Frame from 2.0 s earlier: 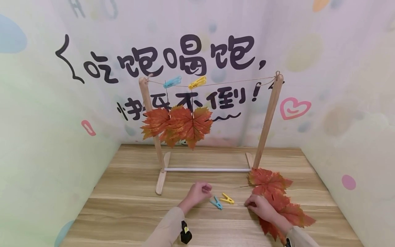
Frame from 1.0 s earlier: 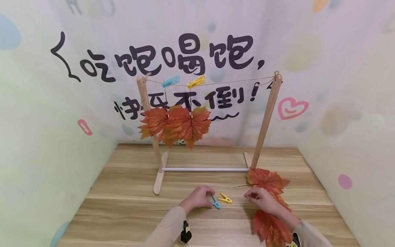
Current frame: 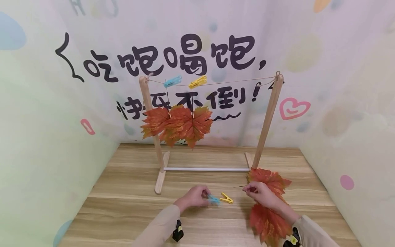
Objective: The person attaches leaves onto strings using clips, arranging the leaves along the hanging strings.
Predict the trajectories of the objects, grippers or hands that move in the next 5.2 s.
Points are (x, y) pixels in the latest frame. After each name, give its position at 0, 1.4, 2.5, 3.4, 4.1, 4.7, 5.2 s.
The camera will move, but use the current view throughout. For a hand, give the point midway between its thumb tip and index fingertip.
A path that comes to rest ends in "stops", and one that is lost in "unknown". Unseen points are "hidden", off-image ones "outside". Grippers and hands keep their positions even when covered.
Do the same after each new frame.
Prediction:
blue plastic clothespin: (214, 200) (202, 142) (206, 92) (209, 75) (209, 76) (214, 77) (214, 79)
red-orange maple leaf: (270, 221) (249, 180) (234, 154) (225, 132) (219, 127) (218, 124) (216, 122)
left hand: (209, 199) (199, 142) (202, 91) (203, 75) (204, 74) (207, 76) (208, 76)
right hand: (244, 191) (230, 151) (223, 122) (221, 96) (220, 90) stops

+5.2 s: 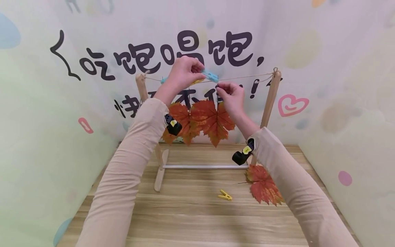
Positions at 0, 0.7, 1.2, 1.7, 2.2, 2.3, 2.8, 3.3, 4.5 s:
left hand: (205, 74) (207, 73) (208, 71) (207, 71) (204, 68) (205, 70) (206, 91) (200, 117) (199, 162)
right hand: (216, 86) (217, 86) (217, 86) (218, 87) (228, 92) (231, 94) (240, 114) (244, 137) (245, 178)

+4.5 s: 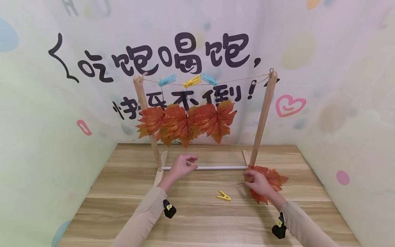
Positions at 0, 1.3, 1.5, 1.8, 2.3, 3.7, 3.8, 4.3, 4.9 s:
yellow plastic clothespin: (224, 196) (224, 196) (224, 196) (224, 196) (224, 196) (217, 195) (215, 193) (203, 178) (196, 167)
red-orange maple leaf: (267, 183) (267, 188) (268, 190) (267, 192) (266, 192) (263, 195) (262, 194) (259, 182) (257, 164)
left hand: (198, 162) (197, 189) (199, 190) (203, 187) (214, 190) (213, 195) (211, 193) (199, 178) (192, 167)
right hand: (243, 178) (237, 184) (237, 184) (237, 181) (237, 179) (237, 178) (237, 176) (238, 160) (239, 135)

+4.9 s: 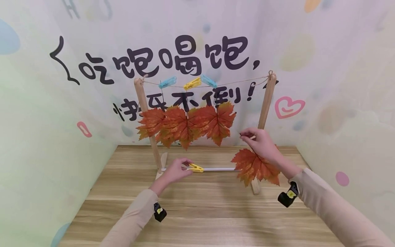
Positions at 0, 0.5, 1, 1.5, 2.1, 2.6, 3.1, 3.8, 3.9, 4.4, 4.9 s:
yellow plastic clothespin: (196, 168) (191, 165) (190, 158) (192, 144) (205, 117) (219, 94) (226, 77) (232, 74) (232, 74) (235, 78) (238, 76)
red-orange maple leaf: (256, 165) (257, 150) (255, 135) (252, 128) (248, 125) (249, 125) (249, 125) (248, 123) stops
left hand: (192, 168) (188, 164) (186, 158) (188, 144) (199, 116) (212, 94) (219, 77) (226, 74) (227, 74) (229, 75) (232, 74)
right hand: (239, 137) (242, 118) (244, 101) (246, 93) (242, 88) stops

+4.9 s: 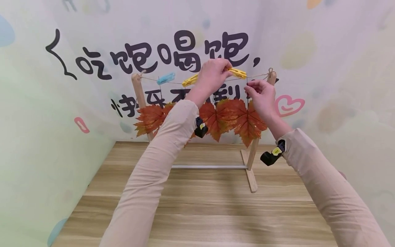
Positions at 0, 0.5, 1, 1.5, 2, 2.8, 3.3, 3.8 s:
left hand: (231, 71) (232, 73) (234, 73) (235, 73) (236, 73) (227, 69) (217, 90) (190, 120)
right hand: (244, 85) (244, 87) (243, 87) (244, 87) (244, 88) (248, 92) (249, 105) (252, 131)

